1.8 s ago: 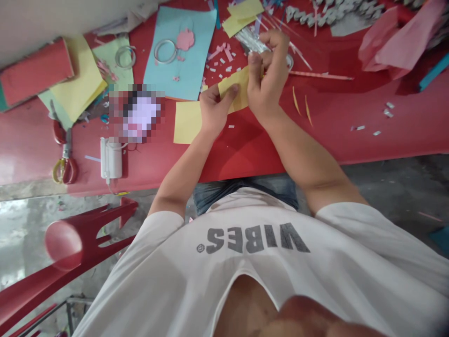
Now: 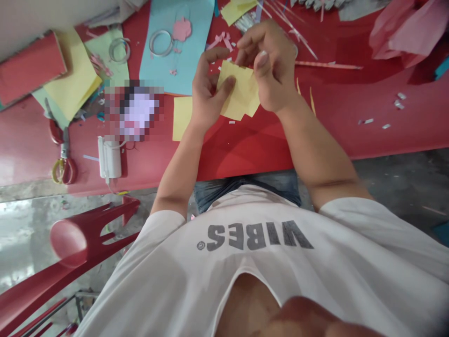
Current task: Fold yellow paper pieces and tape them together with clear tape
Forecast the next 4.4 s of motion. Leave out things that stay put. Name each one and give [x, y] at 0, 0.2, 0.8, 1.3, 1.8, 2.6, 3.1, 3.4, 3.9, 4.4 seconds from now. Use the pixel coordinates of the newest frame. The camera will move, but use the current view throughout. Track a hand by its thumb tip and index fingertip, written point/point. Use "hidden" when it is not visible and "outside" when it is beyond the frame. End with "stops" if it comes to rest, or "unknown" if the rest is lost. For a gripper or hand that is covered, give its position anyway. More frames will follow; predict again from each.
notched yellow paper: [239, 91] [239, 91] [240, 93] [238, 97] [236, 97] [234, 95] [234, 95] [233, 94] [231, 92] [226, 81]
left hand: [238, 81]/[226, 57] [236, 79]/[228, 58] [239, 77]/[228, 66] [244, 87]/[235, 71] [240, 92]/[235, 73] [235, 90]/[231, 70] [231, 86]/[231, 78] [232, 87]/[231, 83] [225, 71]/[224, 80] [206, 62]/[204, 47]
right hand: [263, 51]/[239, 50] [261, 52]/[241, 47] [267, 39]/[242, 40] [244, 57]/[240, 56] [242, 70]/[241, 55] [239, 81]/[237, 50] [237, 81]/[235, 54] [236, 82]/[234, 55] [236, 77]/[231, 66] [235, 79]/[239, 53]

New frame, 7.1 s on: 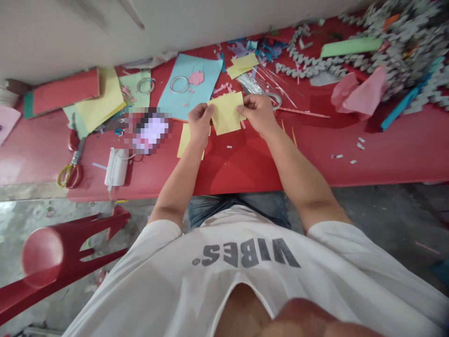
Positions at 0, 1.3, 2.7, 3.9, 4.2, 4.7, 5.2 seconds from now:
notched yellow paper: [227, 112] [222, 104] [225, 103] [233, 92] [234, 96] [231, 106] [229, 115]
left hand: [215, 103]/[212, 115] [213, 103]/[217, 110] [209, 100]/[212, 106] [222, 108]/[219, 105] [221, 106]/[220, 106] [221, 110]/[221, 105] [215, 105]/[217, 109]
right hand: [234, 106]/[239, 109] [238, 110]/[239, 111] [232, 106]/[239, 107] [236, 102]/[243, 97] [236, 102]/[245, 95] [244, 94]/[239, 101] unknown

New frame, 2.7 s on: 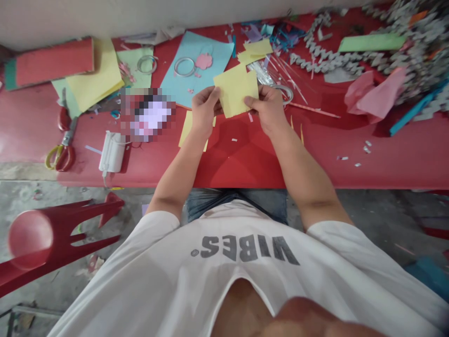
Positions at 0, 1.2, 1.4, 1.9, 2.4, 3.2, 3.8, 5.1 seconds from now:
notched yellow paper: [236, 91] [246, 80] [245, 84] [241, 95] [239, 105] [241, 109] [239, 119] [238, 120]
large white tape roll: [282, 95] [282, 95] [282, 95] [282, 95] [282, 95] [282, 95] [278, 92] [266, 81]
left hand: [219, 85]/[221, 93] [232, 95]/[229, 92] [232, 94]/[230, 93] [231, 98]/[231, 93] [225, 91]/[226, 96] [233, 92]/[227, 93] [234, 101]/[232, 97] [233, 107]/[243, 88]
right hand: [244, 94]/[250, 97] [248, 90]/[255, 86] [248, 90]/[258, 84] [258, 82]/[251, 90] unknown

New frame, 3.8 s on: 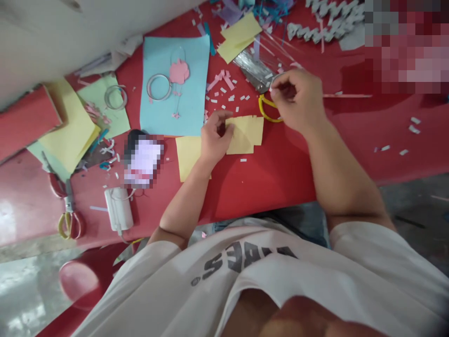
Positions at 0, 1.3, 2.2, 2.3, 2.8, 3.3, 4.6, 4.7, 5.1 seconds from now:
notched yellow paper: [242, 135] [246, 145] stops
large white tape roll: [284, 87] [268, 83] [260, 109] [259, 105] [287, 67] [288, 84] stops
small piece of tape: hidden hidden hidden hidden [185, 104] [237, 114] [250, 115] stops
left hand: [234, 122]/[229, 115] [239, 141]/[244, 111] [240, 125]/[241, 123] [240, 124]/[240, 124] [178, 105]/[193, 111] [229, 125]/[236, 114] [240, 141]/[246, 115] [237, 144]/[245, 116] [237, 147]/[247, 118]
right hand: [268, 91]/[269, 92] [252, 121]/[252, 114] [242, 124]/[248, 125] [241, 125]/[248, 128] [265, 98]/[264, 98] [249, 121]/[252, 116] [249, 125]/[270, 121] stops

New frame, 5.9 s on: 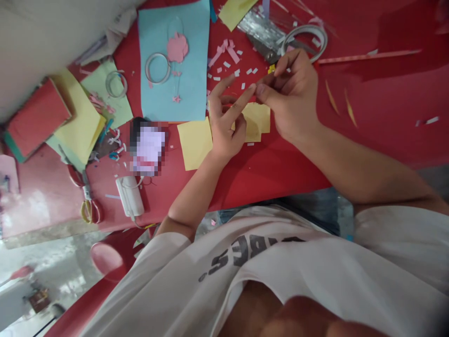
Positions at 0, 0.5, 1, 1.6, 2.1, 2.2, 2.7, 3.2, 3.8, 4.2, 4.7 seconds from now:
small piece of tape: [253, 88] [255, 86] [262, 90] [244, 81] [253, 78] [254, 78] hidden hidden hidden hidden hidden
left hand: [245, 115]/[251, 88] [239, 121]/[255, 87] [248, 115]/[254, 85] [228, 113]/[242, 82] [246, 119]/[252, 79] [249, 120]/[253, 78] [255, 139]/[258, 82] [246, 122]/[252, 91] [229, 118]/[237, 89] [240, 121]/[245, 97] [242, 119]/[237, 78]
right hand: [257, 88]/[279, 78] [260, 93]/[282, 69] [260, 97]/[282, 80] [284, 53]/[289, 51] [254, 97]/[251, 94] [255, 93]/[251, 94] [259, 91]/[262, 97] [259, 92]/[264, 98] [251, 94]/[252, 89] [251, 97]/[255, 100] [259, 92]/[261, 95]

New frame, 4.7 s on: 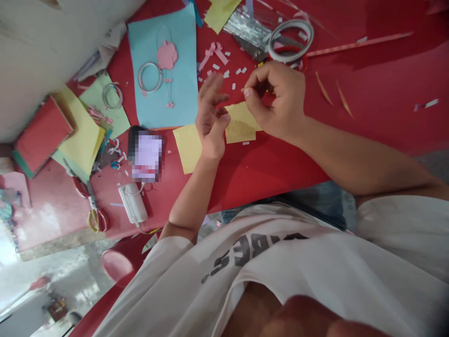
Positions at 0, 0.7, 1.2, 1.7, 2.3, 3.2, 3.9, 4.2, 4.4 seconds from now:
left hand: [231, 119]/[224, 80] [234, 122]/[234, 92] [232, 118]/[232, 95] [229, 118]/[236, 86] [237, 109]/[227, 91] [240, 112]/[232, 111] [237, 112]/[235, 110] [237, 113]/[234, 112] [240, 115]/[235, 114]
right hand: [245, 92]/[247, 95] [240, 105]/[245, 101] [242, 96]/[238, 101] [243, 91]/[238, 97] [248, 82]/[245, 87] [237, 102]/[237, 94] [235, 113]/[239, 100] [235, 116]/[239, 101] [237, 121]/[239, 100]

